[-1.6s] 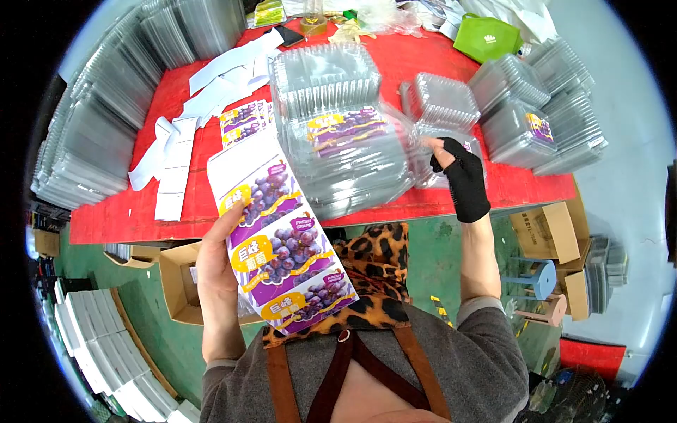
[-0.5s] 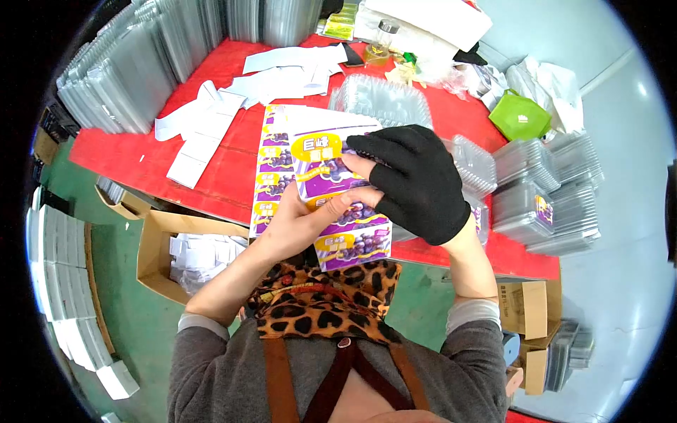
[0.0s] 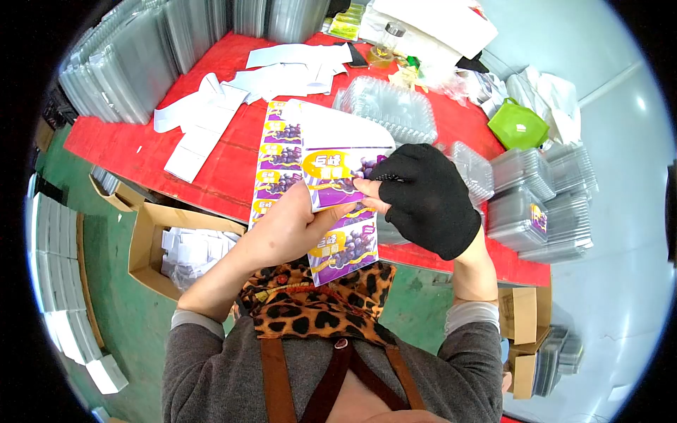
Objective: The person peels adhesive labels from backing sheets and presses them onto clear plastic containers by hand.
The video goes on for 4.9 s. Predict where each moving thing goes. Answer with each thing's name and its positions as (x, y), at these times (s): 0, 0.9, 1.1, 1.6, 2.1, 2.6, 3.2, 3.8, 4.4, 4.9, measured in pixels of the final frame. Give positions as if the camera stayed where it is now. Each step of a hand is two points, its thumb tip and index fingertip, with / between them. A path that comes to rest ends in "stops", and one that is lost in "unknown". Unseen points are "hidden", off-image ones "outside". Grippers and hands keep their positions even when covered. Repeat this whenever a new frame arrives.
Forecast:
grape label backing strip: (341, 185) (338, 175) (340, 176) (337, 192) (326, 199) (338, 219) (346, 220) (339, 179) (355, 158) (306, 131)
purple grape label: (341, 176) (396, 183) (392, 184) (395, 191) (395, 191) hidden hidden hidden hidden hidden
purple grape label: (358, 214) (330, 139) (331, 141) (328, 157) (315, 164) (333, 229) (350, 241) (340, 193) (355, 181) (495, 275)
purple grape label: (344, 252) (343, 202) (343, 201) (341, 224) (327, 232) (340, 280) (362, 289) (344, 235) (364, 228) (355, 167)
bunch of clear clamshell containers: (389, 122) (389, 122) (389, 122) (389, 122) (407, 150) (406, 160) (403, 160) (407, 141) stops
left hand: (346, 210)/(348, 194) (312, 129)/(354, 125) (314, 133)/(353, 129) (312, 149)/(347, 143) (296, 156)/(330, 151) (331, 220)/(329, 201) (345, 235)/(341, 220) (334, 188)/(351, 174) (356, 215)/(363, 203) (311, 149)/(349, 150)
right hand: (375, 204)/(364, 185) (407, 208)/(403, 192) (397, 216)/(393, 198) (419, 208)/(429, 191) (444, 221)/(438, 216) (477, 211)/(456, 203) (478, 215)/(456, 207) (362, 243)/(345, 206) (377, 210)/(365, 187) (510, 269)/(496, 251)

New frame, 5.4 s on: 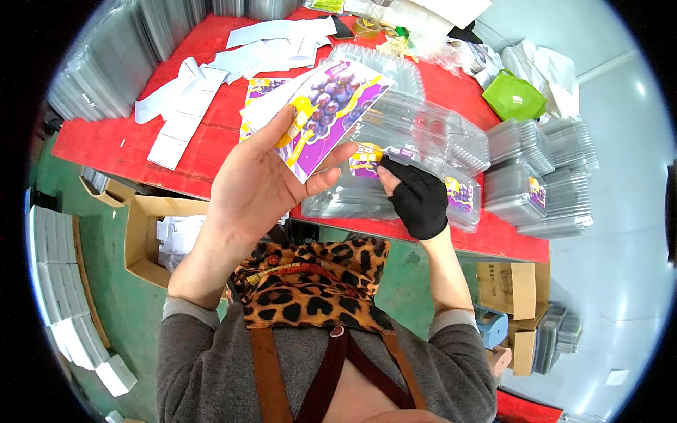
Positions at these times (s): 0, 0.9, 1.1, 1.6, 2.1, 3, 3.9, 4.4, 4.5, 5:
grape label backing strip: (315, 114) (318, 122) (321, 127) (320, 138) (317, 171) (311, 176) (287, 156) (292, 153) (294, 151) (297, 149)
purple grape label: (328, 111) (331, 122) (332, 127) (330, 141) (328, 197) (327, 188) (322, 162) (327, 155) (328, 153) (332, 152)
bunch of clear clamshell containers: (394, 108) (394, 108) (394, 108) (392, 124) (384, 128) (360, 107) stops
left hand: (279, 108)/(325, 105) (282, 115)/(325, 113) (280, 120)/(323, 114) (282, 128)/(324, 128) (306, 180)/(313, 196) (299, 173)/(317, 171) (318, 211)/(326, 211) (323, 207)/(330, 208) stops
right hand: (387, 186)/(380, 169) (350, 213)/(355, 165) (392, 194)/(414, 165) (444, 184)/(431, 187) (467, 179)/(442, 171) (361, 218)/(347, 198) (339, 213)/(334, 202) (346, 209)/(339, 193) (344, 211)/(339, 195) (346, 206)/(343, 191)

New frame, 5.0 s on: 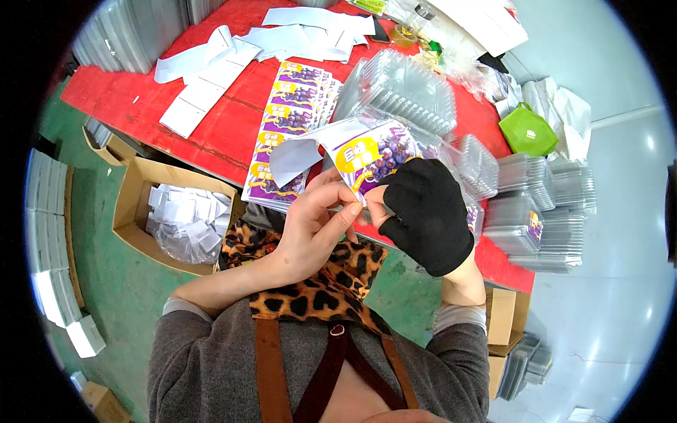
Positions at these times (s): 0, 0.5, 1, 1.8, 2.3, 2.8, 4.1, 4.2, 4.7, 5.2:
grape label backing strip: (341, 146) (339, 144) (324, 154) (330, 116) (355, 106) (364, 102) (327, 136) (307, 133) (224, 44) (248, 44)
purple grape label: (376, 157) (376, 155) (365, 190) (543, 217) (408, 184) (395, 175) (405, 142) (407, 138) (412, 150) (407, 164)
bunch of clear clamshell containers: (402, 114) (402, 114) (402, 114) (402, 114) (426, 136) (429, 143) (399, 136) stops
left hand: (358, 207)/(362, 210) (359, 210)/(361, 209) (372, 234)/(370, 188) (330, 160)/(354, 168) (359, 118)/(393, 107) (357, 117)/(390, 105) (329, 156)/(361, 164) (294, 156)/(306, 152) (251, 14)/(244, 20) (364, 210)/(404, 190)
right hand: (379, 212)/(381, 198) (377, 211)/(379, 199) (397, 177)/(399, 171) (545, 239)/(536, 223) (408, 209)/(413, 193) (399, 199)/(397, 180) (470, 204)/(463, 201) (475, 208)/(463, 201) (491, 175)/(446, 164) (472, 178)/(432, 173)

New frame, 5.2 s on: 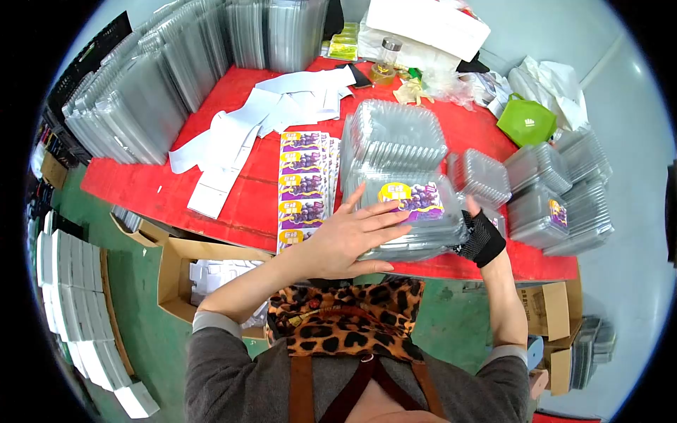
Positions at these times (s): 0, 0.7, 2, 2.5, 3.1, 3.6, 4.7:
purple grape label: (410, 201) (453, 211) hidden hidden hidden hidden hidden
bunch of clear clamshell containers: (402, 180) (441, 163) hidden hidden hidden hidden hidden
grape label backing strip: (303, 190) (301, 195) (363, 279) (325, 246) (297, 257) (328, 234) (345, 239)
purple grape label: (300, 140) (303, 140) (387, 238) (435, 198) (401, 212) stops
purple grape label: (300, 161) (304, 160) hidden (328, 250) (288, 229) (330, 225) (477, 223)
purple grape label: (300, 185) (303, 183) hidden (318, 282) (296, 268) (339, 269) (349, 252)
purple grape label: (301, 210) (299, 211) hidden hidden (318, 296) (334, 301) (342, 292)
left hand: (378, 253)/(408, 227) (300, 160)/(278, 147) (380, 268)/(382, 258) (313, 249)/(319, 240) (272, 224)/(293, 222) (316, 244)/(323, 236) (342, 239)/(347, 241)
right hand: (471, 195)/(436, 201) (493, 232)/(488, 201) (401, 268)/(409, 236) (456, 213)/(458, 200) (408, 236)/(406, 216) (429, 219)/(440, 196) (483, 230)/(485, 227)

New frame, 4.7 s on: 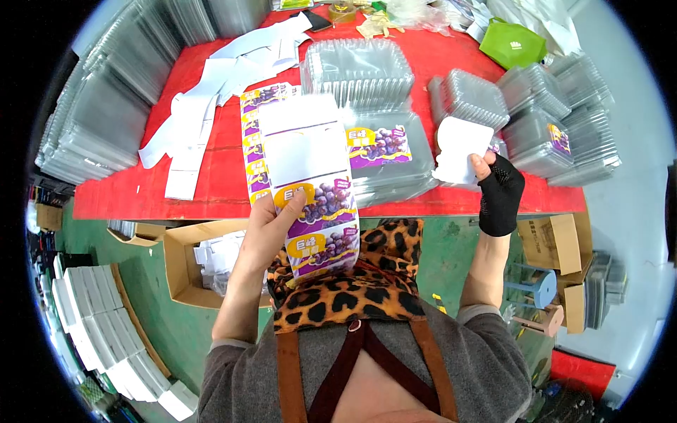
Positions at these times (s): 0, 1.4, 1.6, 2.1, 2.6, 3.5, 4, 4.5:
grape label backing strip: (312, 190) (282, 197) (279, 189) (283, 195) (284, 196) (299, 212) (327, 158) (324, 154)
purple grape label: (462, 151) (408, 196) (389, 158) (370, 151) (373, 150) (373, 150) hidden hidden
purple grape label: (315, 204) (273, 163) (271, 155) (277, 160) (276, 159) (292, 196) (329, 159) (322, 145)
purple grape label: (323, 249) (288, 233) (284, 226) (290, 229) (289, 228) (305, 258) (342, 202) (350, 205)
clear clamshell container: hidden (375, 128) (375, 128) (375, 128) (378, 128) (409, 120) stops
left hand: (302, 192)/(311, 193) (242, 149)/(266, 135) (237, 143)/(258, 128) (249, 147)/(272, 132) (247, 151)/(274, 137) (266, 189)/(287, 174) (307, 170)/(319, 158) (333, 180)/(333, 162)
right hand: (471, 159)/(473, 155) (430, 210)/(428, 192) (414, 176)/(403, 156) (383, 190)/(370, 154) (398, 195)/(400, 139) (420, 178)/(427, 148) (412, 189)/(421, 168) (363, 167)/(343, 143)

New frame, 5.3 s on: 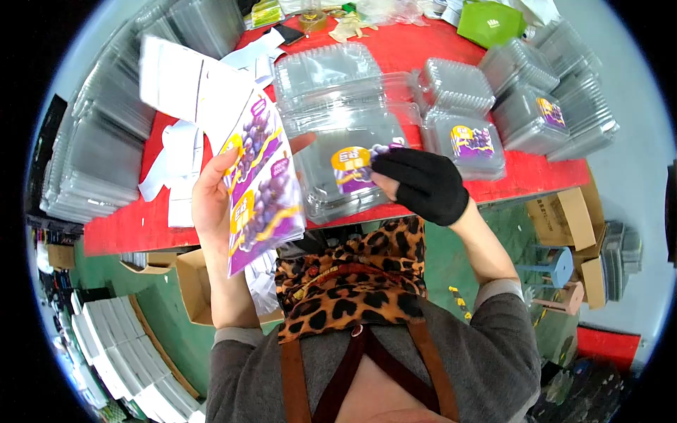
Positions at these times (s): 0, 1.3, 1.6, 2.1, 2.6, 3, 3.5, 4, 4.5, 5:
grape label backing strip: (245, 148) (269, 173) (273, 179) (272, 180) (274, 181) (281, 191) (298, 193) (313, 173) (296, 150) (226, 169)
purple grape label: (365, 166) (350, 158) (351, 155) (349, 159) (350, 155) hidden hidden hidden hidden hidden
purple grape label: (252, 143) (263, 150) (265, 156) (265, 161) (266, 163) (274, 181) (299, 200) (319, 189) (311, 180) (458, 230)
clear clamshell container: (341, 100) (353, 107) stops
left hand: (229, 147)/(272, 121) (234, 161)/(263, 136) (240, 165)/(270, 141) (239, 167)/(268, 144) (242, 169)/(272, 143) (250, 184)/(277, 162) (280, 201)/(286, 183) (309, 193)/(320, 180) (321, 205)/(327, 194) (256, 172)/(288, 146)
right hand: (392, 189)/(375, 174) (377, 201)/(362, 147) (382, 203)/(366, 143) (383, 197)/(365, 152) (389, 188)/(366, 152) (392, 163)/(380, 149) (395, 159)/(392, 151) (357, 229)/(325, 211) (342, 204)/(319, 187) (479, 224)/(468, 217)

